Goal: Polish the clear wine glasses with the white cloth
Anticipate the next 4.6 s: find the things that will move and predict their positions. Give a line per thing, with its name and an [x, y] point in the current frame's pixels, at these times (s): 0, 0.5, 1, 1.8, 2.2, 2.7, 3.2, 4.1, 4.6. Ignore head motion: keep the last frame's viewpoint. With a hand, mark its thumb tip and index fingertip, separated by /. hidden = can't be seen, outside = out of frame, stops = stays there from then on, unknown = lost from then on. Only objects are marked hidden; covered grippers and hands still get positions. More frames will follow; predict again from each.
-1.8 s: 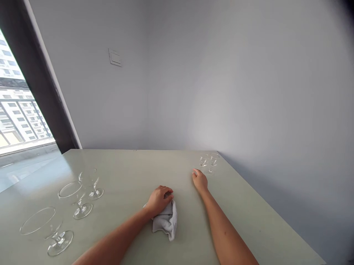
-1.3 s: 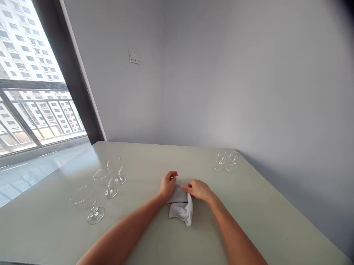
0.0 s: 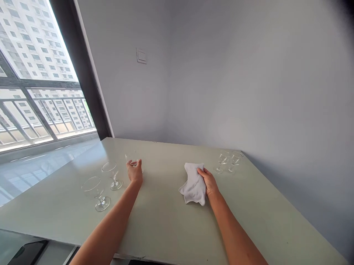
white cloth: [194, 185] [181, 177] [182, 181] [186, 183] [191, 187] [177, 170] [190, 169] [180, 181] [174, 190]
clear wine glass: [133, 164] [175, 170] [178, 174] [181, 176] [183, 181] [178, 173] [187, 174] [174, 171] [169, 167]
left hand: [141, 161]/[133, 160] [176, 174]/[174, 163] [178, 177]/[183, 170] [181, 182]/[177, 179] [182, 184]/[180, 188] [175, 179]/[176, 180] [183, 181]/[184, 171] [178, 172]/[179, 167] [175, 167]/[168, 159]
right hand: [198, 169]/[198, 168] [184, 177]/[182, 172] [184, 177]/[181, 181] [189, 178]/[184, 185] [194, 186]/[193, 188] [182, 179]/[179, 174] [200, 167]/[194, 169] [184, 172]/[182, 178] [173, 180]/[170, 185]

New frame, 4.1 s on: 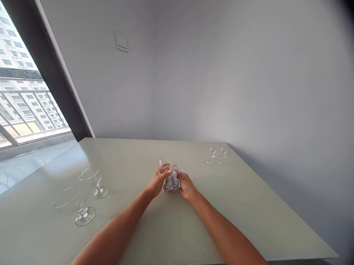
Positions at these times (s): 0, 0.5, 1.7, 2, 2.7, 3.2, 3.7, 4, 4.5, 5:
white cloth: [173, 180] [166, 190] [172, 208] [172, 205] [176, 187] [174, 191] [180, 187] [179, 182] [169, 188] [173, 193]
clear wine glass: [166, 172] [160, 167] [202, 156] stops
clear wine glass: [74, 206] [74, 206] [74, 206] [74, 206] [74, 206] [74, 205] [141, 174] [163, 169] [165, 180] [168, 184]
left hand: [171, 170]/[171, 166] [166, 166]/[158, 158] [178, 184]/[177, 173] [173, 177]/[171, 168] [128, 197]/[118, 190] [90, 203]/[67, 201] [146, 181]/[136, 168] [166, 176]/[161, 163] [167, 185]/[171, 173] [168, 192]/[167, 187]
right hand: [176, 170]/[174, 176] [165, 180]/[163, 185] [198, 160]/[198, 159] [199, 163]/[200, 163] [180, 178]/[180, 175] [181, 175]/[179, 177] [185, 173]/[186, 169] [186, 172]/[182, 167] [168, 187]/[167, 191] [175, 196]/[174, 199]

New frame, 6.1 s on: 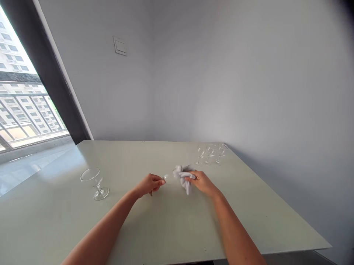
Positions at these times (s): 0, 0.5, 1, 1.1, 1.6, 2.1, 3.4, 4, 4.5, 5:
white cloth: [184, 178] [181, 173] [179, 180] [173, 180] [176, 180] [175, 180] [166, 202] [164, 201] [163, 186] [171, 197]
clear wine glass: [169, 178] [173, 180] [176, 176] [171, 173] [173, 169] [152, 168] [191, 159] stops
clear wine glass: [95, 184] [95, 184] [95, 184] [95, 184] [95, 184] [95, 184] [95, 184] [95, 184] [95, 184] [108, 178]
left hand: [164, 181]/[157, 188] [167, 186]/[166, 192] [173, 186]/[171, 191] [169, 183]/[169, 188] [164, 175]/[167, 173] [156, 169]/[152, 162] [166, 180]/[164, 172] [153, 172]/[153, 166] [104, 184]/[81, 183] [116, 176]/[111, 173]
right hand: [187, 177]/[185, 177] [172, 180]/[168, 177] [182, 173]/[172, 176] [176, 176]/[169, 178] [174, 177]/[170, 183] [176, 175]/[173, 176] [188, 162]/[188, 163] [162, 183]/[166, 175] [169, 176]/[171, 176] [181, 187]/[177, 182]

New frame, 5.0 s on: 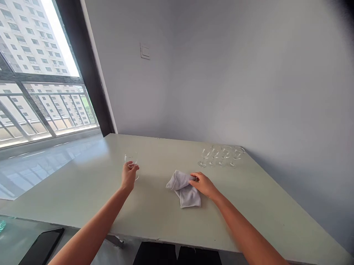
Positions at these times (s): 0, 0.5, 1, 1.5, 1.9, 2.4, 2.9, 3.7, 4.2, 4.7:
white cloth: [184, 188] [195, 187] [175, 176] [184, 178] [189, 176] [195, 179] [176, 168] [181, 176] [183, 175] hidden
clear wine glass: [132, 165] [165, 159] [172, 173] [180, 175] [185, 172] [186, 178] [176, 171] [182, 167] [170, 163] [169, 165]
left hand: [138, 164]/[134, 162] [167, 163]/[162, 156] [171, 175]/[174, 166] [176, 179]/[177, 180] [181, 179]/[181, 176] [180, 180]/[184, 188] [176, 181]/[176, 182] [179, 180]/[180, 167] [172, 165]/[173, 163] [176, 170]/[175, 167]
right hand: [193, 182]/[190, 177] [203, 166]/[201, 172] [172, 178]/[170, 176] [186, 185]/[182, 182] [188, 179]/[188, 181] [202, 175]/[201, 184] [178, 178]/[175, 170] [180, 173]/[178, 173] [189, 168]/[186, 172] unknown

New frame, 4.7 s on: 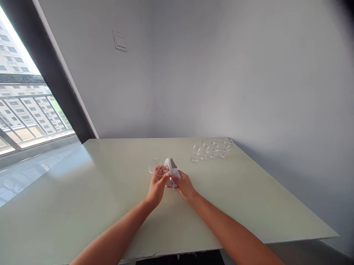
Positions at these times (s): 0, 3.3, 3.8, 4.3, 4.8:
white cloth: hidden [172, 170] [165, 194] [159, 177] [112, 158]
clear wine glass: [159, 169] [185, 153] stops

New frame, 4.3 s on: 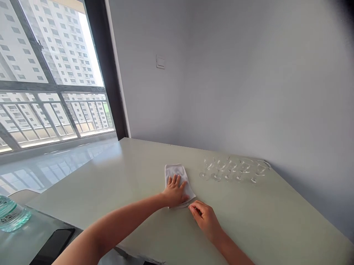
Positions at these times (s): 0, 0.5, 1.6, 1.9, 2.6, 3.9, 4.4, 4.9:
white cloth: [178, 184] [140, 155] [239, 229] [256, 225] [185, 222] stops
clear wine glass: [220, 169] [220, 169] [220, 169] [220, 169] [220, 169] [219, 168] [185, 157] [144, 156]
clear wine glass: [207, 168] [207, 168] [207, 168] [207, 168] [202, 165] [147, 150] stops
left hand: [188, 197]/[186, 182] [150, 158]/[145, 154] [241, 262]/[246, 254] [211, 198]/[213, 196] [204, 169]/[203, 169] [218, 175]/[213, 166] [187, 164]/[185, 163] [149, 159]/[146, 160]
right hand: [192, 205]/[190, 213] [192, 207]/[193, 215] [229, 215]/[222, 202] [240, 215]/[240, 201] [169, 216]/[166, 198] [169, 216]/[167, 198] stops

